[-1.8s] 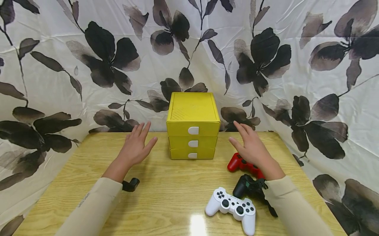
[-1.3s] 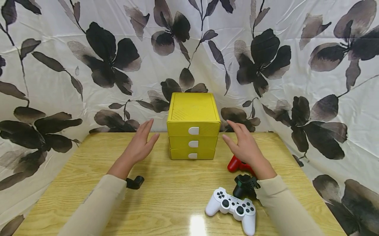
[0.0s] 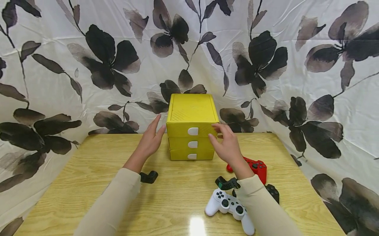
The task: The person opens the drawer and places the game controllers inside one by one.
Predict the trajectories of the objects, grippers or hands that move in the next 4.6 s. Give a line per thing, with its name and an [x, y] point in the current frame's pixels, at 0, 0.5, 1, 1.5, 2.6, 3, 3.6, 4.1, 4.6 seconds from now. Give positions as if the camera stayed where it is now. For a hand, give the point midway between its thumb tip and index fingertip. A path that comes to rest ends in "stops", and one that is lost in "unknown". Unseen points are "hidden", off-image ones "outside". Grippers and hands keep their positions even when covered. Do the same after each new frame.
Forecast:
yellow drawer with white tab: [193, 130] [193, 130] [193, 130] [193, 130] [194, 130] [194, 130] [195, 133] [194, 136] [195, 140]
left hand: [155, 119] [157, 116] [158, 112] [160, 109] unknown
right hand: [202, 131] [198, 131] [193, 131] [189, 129] [188, 129] [189, 128] [189, 131] [189, 135] [189, 139]

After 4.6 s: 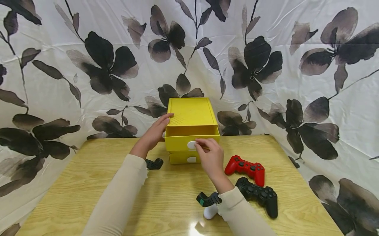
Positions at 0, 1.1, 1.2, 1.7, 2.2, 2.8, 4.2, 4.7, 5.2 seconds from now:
yellow drawer with white tab: [192, 143] [193, 152] stops
white game controller: [211, 211] [211, 211] [211, 211] [211, 211] [211, 211] [211, 211] [211, 211] [231, 209] [230, 210]
right hand: [187, 142] [188, 151] [188, 152] [189, 155] [197, 162] [206, 177] [211, 201] [213, 206] [212, 206]

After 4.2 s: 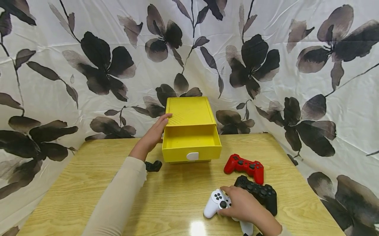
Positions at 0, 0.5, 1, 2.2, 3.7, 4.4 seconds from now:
white game controller: [230, 206] [230, 207] [230, 207] [231, 193] [226, 158] [218, 135]
right hand: [210, 200] [212, 205] [211, 205] [211, 188] [205, 156] [199, 134]

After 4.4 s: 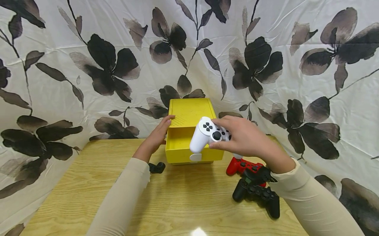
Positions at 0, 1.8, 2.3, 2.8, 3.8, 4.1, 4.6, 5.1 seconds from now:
white game controller: [221, 136] [199, 128] [198, 132] [198, 135] [196, 139] stops
right hand: [202, 134] [182, 128] [180, 133] [181, 136] [180, 141] [180, 142] [180, 142] [183, 138]

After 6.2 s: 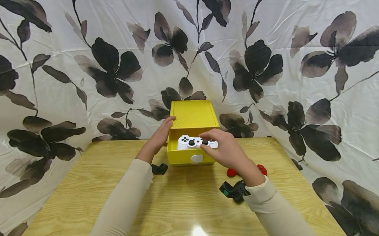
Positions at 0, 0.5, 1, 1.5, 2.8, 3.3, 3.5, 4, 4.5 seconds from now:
yellow drawer with white tab: [196, 155] [196, 155] [196, 155] [196, 155] [196, 155] [196, 154] [196, 154] [196, 150] [195, 145]
right hand: [192, 142] [197, 149] [198, 153] [196, 158] [192, 156] [193, 154] [193, 154] [191, 149] [191, 144]

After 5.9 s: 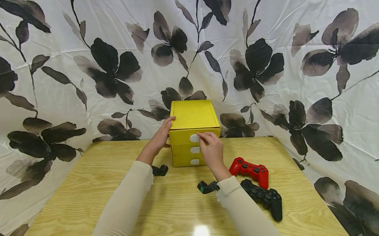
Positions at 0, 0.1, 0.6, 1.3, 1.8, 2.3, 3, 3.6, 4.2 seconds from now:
right hand: [190, 135] [190, 134] [190, 133] [191, 133] [191, 135] [193, 140] [192, 145] stops

